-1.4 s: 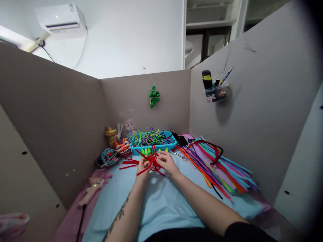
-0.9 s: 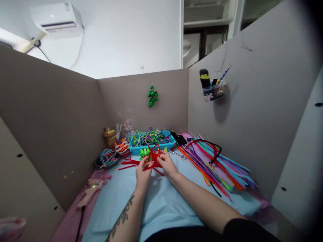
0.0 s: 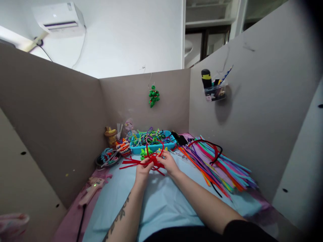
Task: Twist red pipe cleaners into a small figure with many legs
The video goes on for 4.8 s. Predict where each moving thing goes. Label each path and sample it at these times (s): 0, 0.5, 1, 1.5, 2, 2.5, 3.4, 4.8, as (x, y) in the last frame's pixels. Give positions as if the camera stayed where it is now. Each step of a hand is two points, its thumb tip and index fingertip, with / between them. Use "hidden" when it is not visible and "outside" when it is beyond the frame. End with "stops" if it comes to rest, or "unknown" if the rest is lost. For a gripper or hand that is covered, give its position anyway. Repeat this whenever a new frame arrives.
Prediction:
right hand: (156, 157)/(157, 156) (156, 156)/(158, 162) (159, 154)/(160, 160) (166, 153)/(164, 150) (168, 150)/(166, 149) (161, 156)/(161, 156) (155, 165)/(157, 149) (158, 159)/(156, 158)

